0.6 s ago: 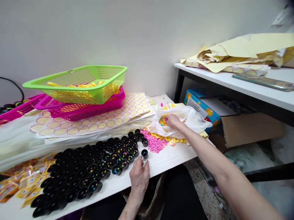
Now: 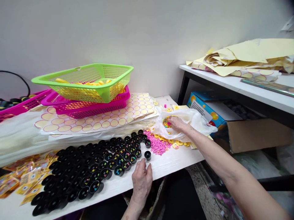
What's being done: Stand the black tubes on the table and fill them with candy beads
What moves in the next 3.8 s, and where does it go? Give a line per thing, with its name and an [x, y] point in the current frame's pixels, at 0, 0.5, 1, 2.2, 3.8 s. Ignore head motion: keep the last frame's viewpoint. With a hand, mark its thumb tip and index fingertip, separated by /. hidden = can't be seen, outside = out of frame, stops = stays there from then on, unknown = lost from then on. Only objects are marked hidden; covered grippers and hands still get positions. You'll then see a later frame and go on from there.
small pink scoop: [169, 123] [165, 125] [160, 126] [85, 166] [149, 125]
left hand: [148, 164]/[147, 159] [147, 166]/[147, 160] [136, 187]/[138, 181] [5, 219]/[23, 208] [20, 206]/[31, 201]
right hand: [171, 123]/[169, 124] [169, 125]/[168, 126] [159, 132]/[160, 128] [90, 164]/[92, 166] [150, 128]/[153, 124]

